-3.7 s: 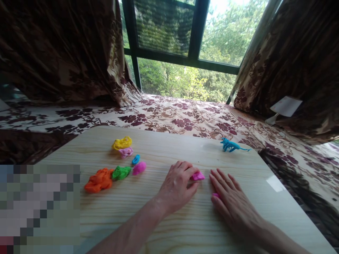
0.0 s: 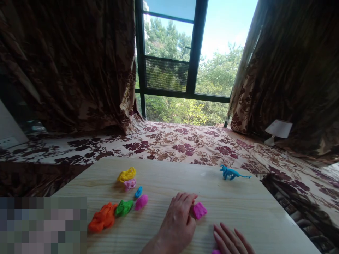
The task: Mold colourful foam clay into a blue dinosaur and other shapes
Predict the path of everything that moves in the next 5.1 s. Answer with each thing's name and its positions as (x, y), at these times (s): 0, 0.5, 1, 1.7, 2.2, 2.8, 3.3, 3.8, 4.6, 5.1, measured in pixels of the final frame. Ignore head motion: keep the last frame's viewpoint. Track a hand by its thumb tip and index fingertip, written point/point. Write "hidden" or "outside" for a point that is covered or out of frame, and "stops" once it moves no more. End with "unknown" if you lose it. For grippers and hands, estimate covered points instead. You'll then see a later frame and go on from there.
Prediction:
pink clay roll: (216, 251) (215, 239) (220, 230) (202, 205) (202, 200) (203, 199) (202, 200) (206, 202) (202, 207) (217, 197)
left hand: (187, 219)/(200, 199) (187, 217)/(200, 198) (188, 208)/(196, 193) (198, 204)/(201, 201) (199, 200)/(201, 197) (194, 197)/(194, 192) (198, 201)/(199, 197) (204, 208)/(209, 202) (203, 209)/(206, 223) (186, 200)/(188, 190)
right hand: outside/(214, 234) (215, 243)/(207, 214) (228, 236)/(217, 227) (208, 211)/(202, 200) (211, 206)/(205, 201) (210, 209)/(206, 203) (211, 207)/(207, 197) (212, 201)/(210, 208) (206, 215)/(203, 221) (220, 191)/(217, 191)

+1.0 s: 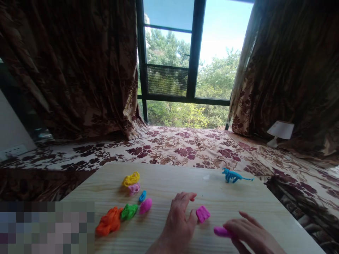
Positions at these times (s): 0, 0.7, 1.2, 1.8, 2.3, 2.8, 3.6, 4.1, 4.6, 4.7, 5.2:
pink clay roll: (222, 231) (204, 207) (204, 203) (205, 202) (205, 202) (208, 205) (205, 209) (219, 199) (214, 204) stops
short pink clay roll: hidden hidden hidden hidden hidden hidden hidden (186, 201) (176, 213) stops
left hand: (191, 210)/(198, 196) (200, 206)/(203, 203) (201, 202)/(203, 199) (197, 199)/(197, 194) (200, 203)/(201, 199) (207, 210)/(211, 204) (206, 211)/(209, 224) (189, 203)/(191, 193) (206, 219)/(210, 218) stops
right hand: (231, 238)/(220, 229) (210, 213)/(204, 202) (213, 208)/(208, 203) (213, 211)/(208, 205) (213, 209)/(209, 200) (214, 203)/(212, 210) (209, 217)/(206, 223) (222, 193)/(219, 193) (215, 207)/(213, 198) (214, 209)/(211, 200) (215, 211)/(211, 204)

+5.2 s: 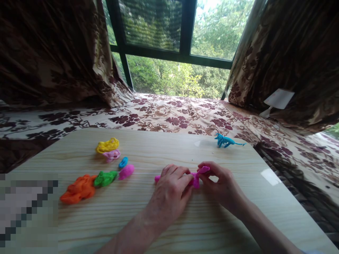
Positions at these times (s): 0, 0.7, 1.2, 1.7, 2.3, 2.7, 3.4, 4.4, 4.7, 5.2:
short pink clay roll: (157, 179) (157, 179) (157, 179) (157, 179) (157, 179) (157, 179) (157, 179) (176, 159) (193, 172) (201, 173)
left hand: (192, 184)/(198, 182) (192, 184)/(197, 181) (192, 184)/(197, 181) (193, 185)/(198, 183) (193, 184)/(199, 183) (193, 185)/(198, 183) (193, 184)/(198, 183) (174, 164)/(176, 163) (192, 173)/(199, 176) (190, 172)/(194, 167)
right hand: (203, 175)/(199, 169) (201, 177)/(197, 168) (200, 176)/(198, 172) (201, 173)/(197, 174) (200, 176)/(198, 180) (201, 177)/(196, 166) (203, 169)/(197, 169) (221, 166)/(218, 156) (202, 185)/(199, 162) (210, 175)/(207, 171)

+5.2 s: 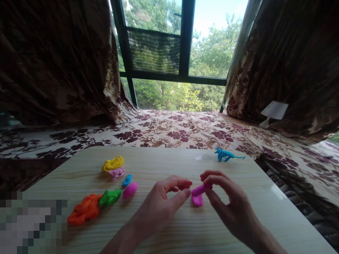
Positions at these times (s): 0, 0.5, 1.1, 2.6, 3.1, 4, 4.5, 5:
short pink clay roll: (200, 190) (226, 211) (223, 208) (225, 191) (220, 198) (224, 219) (205, 192) (194, 178)
left hand: (191, 189)/(195, 184) (180, 192)/(187, 187) (180, 193)/(188, 187) (180, 191)/(189, 185) (180, 191)/(189, 185) (180, 191)/(189, 185) (201, 205)/(203, 196) (194, 187)/(197, 178)
right hand: (209, 191)/(206, 187) (231, 214)/(219, 205) (230, 230)/(219, 203) (210, 224)/(207, 191) (214, 233)/(209, 195) (244, 233)/(221, 211) (203, 200)/(198, 196) (209, 195)/(202, 184)

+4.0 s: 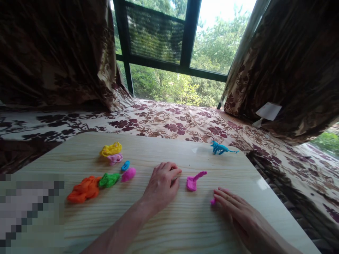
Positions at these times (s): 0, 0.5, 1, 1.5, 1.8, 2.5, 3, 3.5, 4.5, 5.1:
short pink clay roll: (214, 202) (201, 176) (190, 166) (190, 170) (189, 170) (189, 170) (190, 168) (188, 170) (193, 176) hidden
left hand: (176, 178)/(184, 173) (197, 187)/(199, 180) (190, 173)/(193, 167) (190, 177)/(191, 173) (189, 179)/(190, 174) (188, 177)/(191, 174) (191, 177)/(189, 183) (192, 179)/(190, 179) (199, 182)/(197, 183) (200, 171)/(202, 171)
right hand: (230, 212)/(212, 195) (199, 183)/(195, 179) (202, 181)/(197, 172) (197, 177)/(195, 179) (197, 178)/(196, 182) (196, 179)/(196, 183) (197, 179)/(198, 185) (198, 179)/(196, 180) (204, 176)/(198, 164) (204, 174)/(195, 169)

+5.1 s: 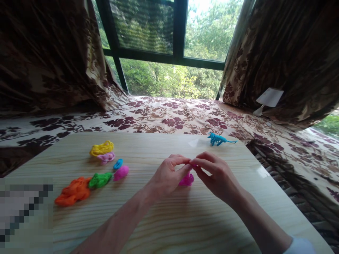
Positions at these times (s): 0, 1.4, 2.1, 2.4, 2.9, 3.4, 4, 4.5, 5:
flat pink clay base: (186, 181) (186, 181) (186, 182) (185, 180) (179, 178) (175, 179) (174, 179) (174, 177) (171, 171)
tiny pink clay scrap: hidden (184, 166) (158, 165) (150, 165) (150, 168) stops
left hand: (194, 165)/(197, 164) (184, 159)/(188, 158) (185, 188)/(182, 197) (153, 164)/(144, 170) (183, 165)/(186, 164) (187, 176)/(188, 180) (183, 174)/(186, 182) (184, 171)/(186, 176) (182, 168)/(183, 168)
right hand: (198, 168)/(189, 163) (196, 168)/(189, 166) (204, 169)/(195, 166) (199, 180)/(190, 170) (197, 176)/(192, 169) (195, 175)/(187, 174) (197, 174)/(190, 172) (199, 171)/(192, 163) (194, 178)/(188, 168)

